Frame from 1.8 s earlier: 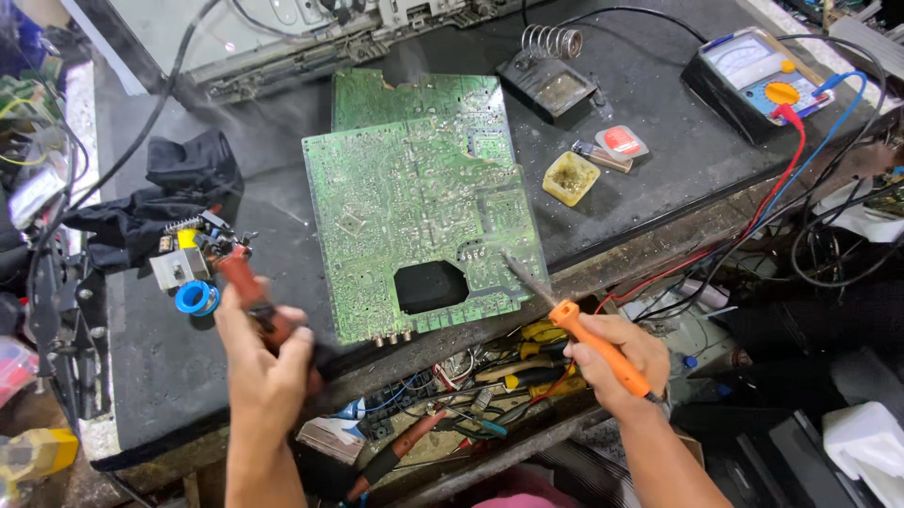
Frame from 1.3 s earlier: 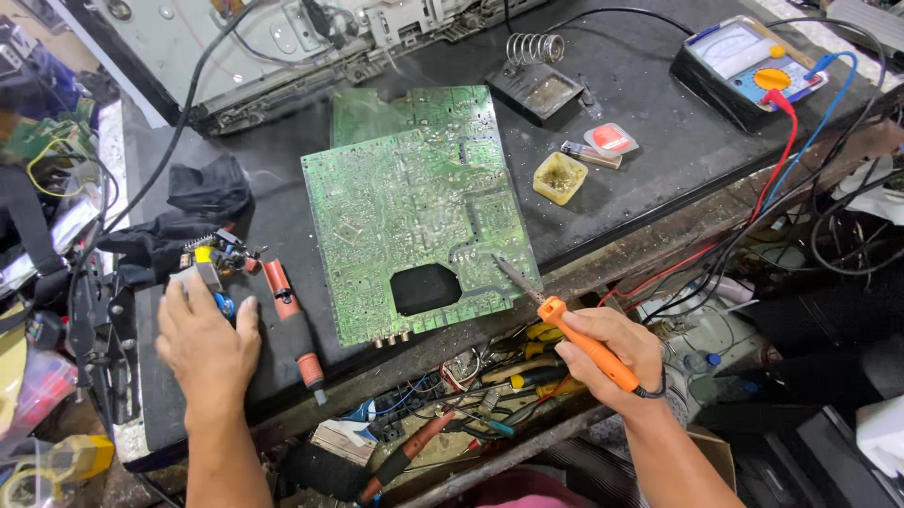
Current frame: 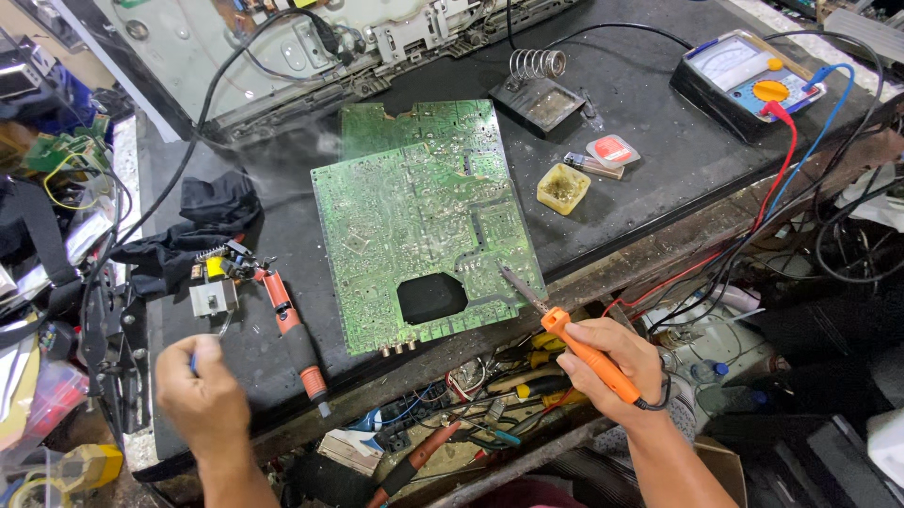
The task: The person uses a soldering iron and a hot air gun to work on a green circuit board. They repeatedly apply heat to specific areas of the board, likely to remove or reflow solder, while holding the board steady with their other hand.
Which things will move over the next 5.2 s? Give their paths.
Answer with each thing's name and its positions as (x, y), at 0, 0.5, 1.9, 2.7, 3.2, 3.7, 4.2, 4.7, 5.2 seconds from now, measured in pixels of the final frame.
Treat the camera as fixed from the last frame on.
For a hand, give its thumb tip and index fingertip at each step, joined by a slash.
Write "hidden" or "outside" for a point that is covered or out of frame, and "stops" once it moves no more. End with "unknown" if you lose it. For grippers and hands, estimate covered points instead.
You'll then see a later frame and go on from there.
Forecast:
orange soldering iron: (564, 327) (562, 326) (600, 309) (578, 306) (576, 308) (576, 310) stops
left hand: (201, 343)/(211, 350) (481, 345)/(481, 348) (452, 277)/(455, 285) (465, 277)/(469, 282) stops
right hand: (563, 360)/(570, 331) (561, 361)/(571, 326) (609, 323)/(620, 303) (581, 323)/(597, 305) (580, 329)/(597, 307) (577, 329)/(595, 311) stops

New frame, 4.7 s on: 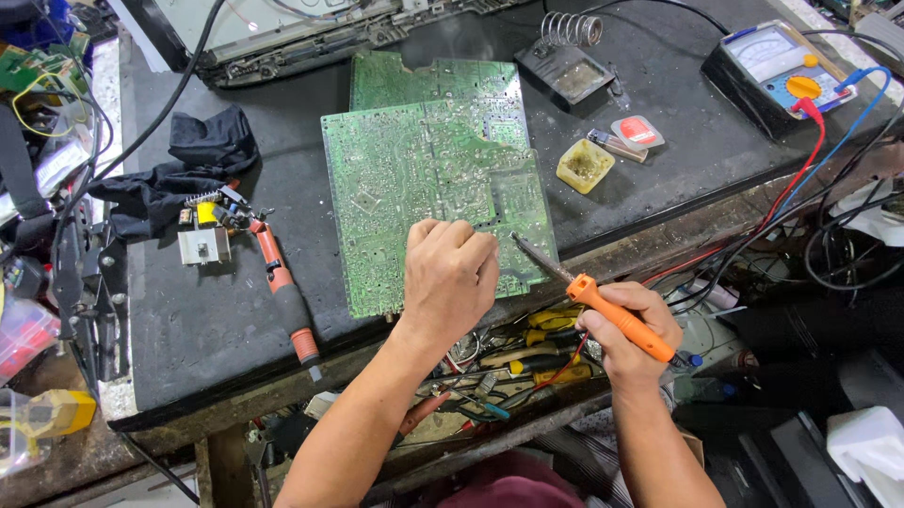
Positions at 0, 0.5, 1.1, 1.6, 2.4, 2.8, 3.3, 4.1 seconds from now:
left hand: (485, 248)/(489, 254) (483, 250)/(485, 256) (488, 246)/(491, 251) (481, 245)/(486, 247) (473, 254)/(471, 252) (480, 249)/(480, 250) (488, 247)/(487, 249) (490, 246)/(488, 246)
right hand: (588, 313)/(609, 296) (584, 316)/(606, 299) (570, 318)/(591, 302) (579, 318)/(599, 303) (579, 316)/(599, 302) (583, 318)/(603, 301) (577, 312)/(596, 296) (570, 318)/(586, 302)

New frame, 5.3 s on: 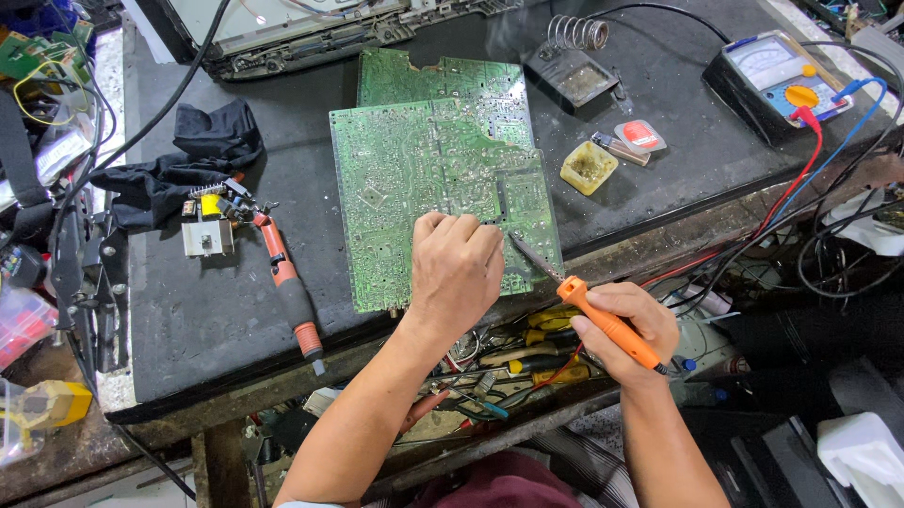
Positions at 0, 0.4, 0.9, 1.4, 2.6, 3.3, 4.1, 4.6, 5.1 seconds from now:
orange soldering iron: (579, 298) (581, 294) (581, 295) (582, 294) (576, 302) (586, 299) (601, 294) stops
red and black desoldering pump: (290, 289) (290, 289) (290, 289) (290, 289) (291, 277) (305, 274) (307, 273) (289, 279) (374, 295)
left hand: (496, 240)/(494, 243) (497, 242)/(494, 243) (497, 242)/(494, 245) (227, 287)/(221, 281) (307, 274)/(270, 235) (323, 270)/(297, 232) (322, 271)/(299, 234) (308, 278)/(282, 247) (386, 310)/(399, 278)
right hand: (575, 317)/(589, 301) (577, 314)/(593, 296) (576, 315)/(593, 299) (579, 318)/(601, 296) (568, 321)/(583, 306) (587, 319)/(608, 300) (603, 312)/(621, 292) (589, 316)/(610, 296) (599, 310)/(613, 292)

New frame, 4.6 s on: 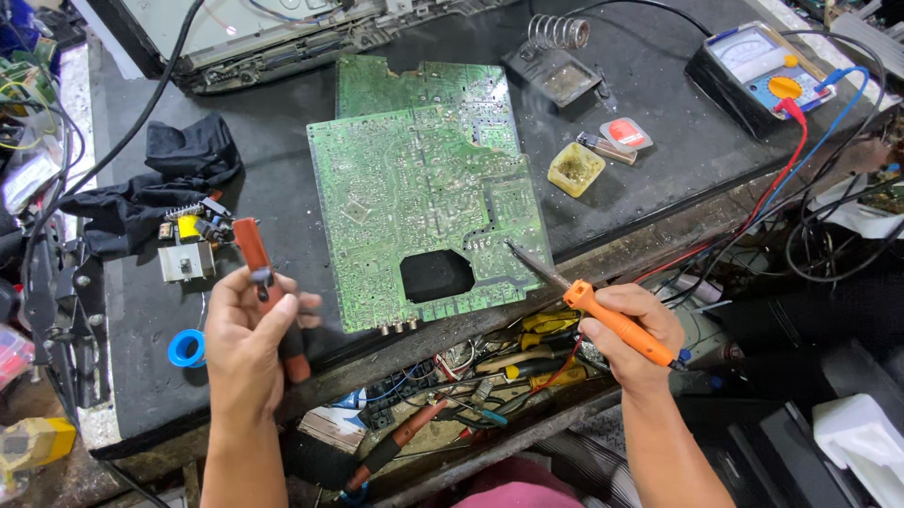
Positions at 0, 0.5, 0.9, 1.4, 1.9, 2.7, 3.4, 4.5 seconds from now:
orange soldering iron: (586, 301) (590, 295) (588, 295) (588, 296) (630, 303) (592, 296) (590, 291) (598, 311)
red and black desoldering pump: (273, 303) (357, 327) (465, 226) (488, 189) (478, 279) (441, 259) (483, 195) (491, 330)
left hand: (293, 299)/(265, 268) (373, 339)/(386, 303) (488, 229)/(487, 193) (506, 195)/(506, 166) (526, 305)/(542, 303) (461, 261)/(470, 236) (507, 203)/(512, 178) (511, 339)/(520, 342)
right hand: (584, 322)/(604, 300) (594, 315)/(606, 296) (593, 311)/(607, 292) (592, 311)/(606, 294) (633, 320)/(652, 304) (595, 311)/(609, 293) (601, 307)/(614, 289) (601, 327)/(616, 311)

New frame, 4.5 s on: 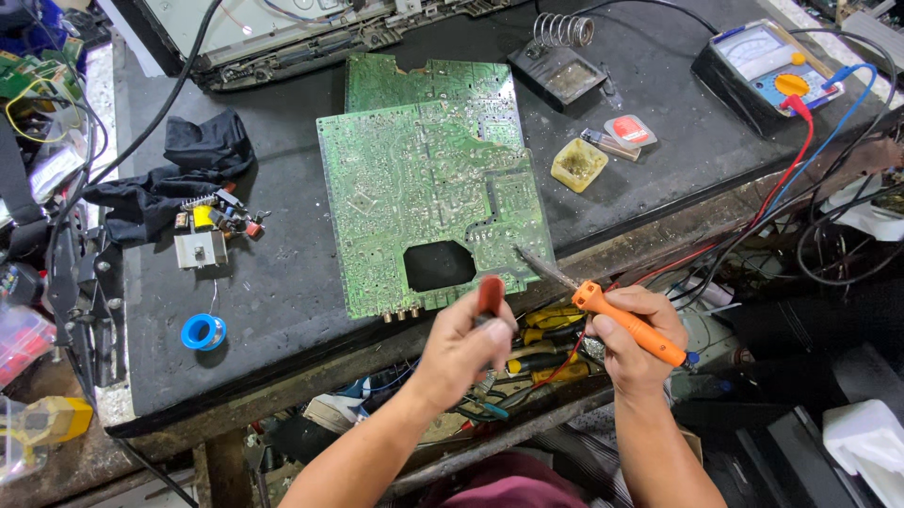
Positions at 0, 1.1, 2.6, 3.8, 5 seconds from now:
red and black desoldering pump: (489, 316) (493, 321) (448, 268) (441, 270) (271, 307)
blue solder wire spool: (203, 332) (203, 332) (472, 245) (473, 246) (275, 288)
left hand: (508, 326)/(517, 329) (515, 330)/(514, 335) (470, 270)/(466, 238) (466, 270)/(472, 232) (297, 307)/(255, 265)
right hand: (599, 318)/(615, 302) (585, 321)/(601, 302) (598, 315)/(613, 291) (592, 323)/(611, 296) (586, 332)/(603, 308)

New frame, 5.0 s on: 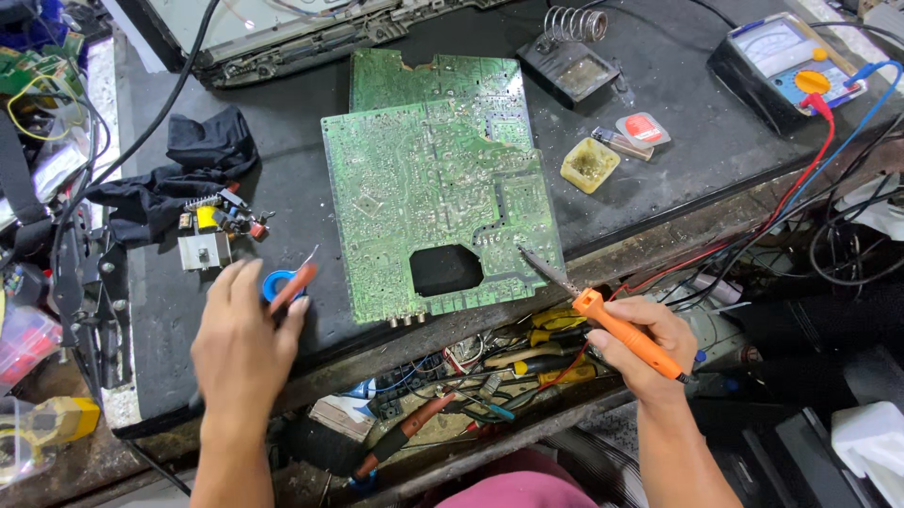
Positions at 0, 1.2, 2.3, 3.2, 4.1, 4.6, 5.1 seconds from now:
orange soldering iron: (596, 310) (628, 277) (561, 124) (587, 258) (580, 256) (583, 253) (589, 243)
red and black desoldering pump: (275, 308) (321, 430) (318, 279) (315, 303) (320, 303) (332, 302) (334, 301)
green circuit board with cut-out hole: (436, 212) (436, 212) (422, 167) stops
workbench tool drawer: (475, 394) (459, 354) (461, 338) stops
left hand: (302, 307)/(260, 265) (368, 418)/(333, 422) (353, 254)/(338, 243) (343, 274)/(334, 251) (351, 274)/(342, 250) (367, 271)/(348, 258) (366, 269)/(347, 256)
right hand: (594, 335)/(613, 311) (592, 314)/(625, 290) (545, 160)/(545, 128) (586, 273)/(605, 256) (577, 279)/(595, 256) (582, 272)/(603, 254) (594, 262)/(608, 241)

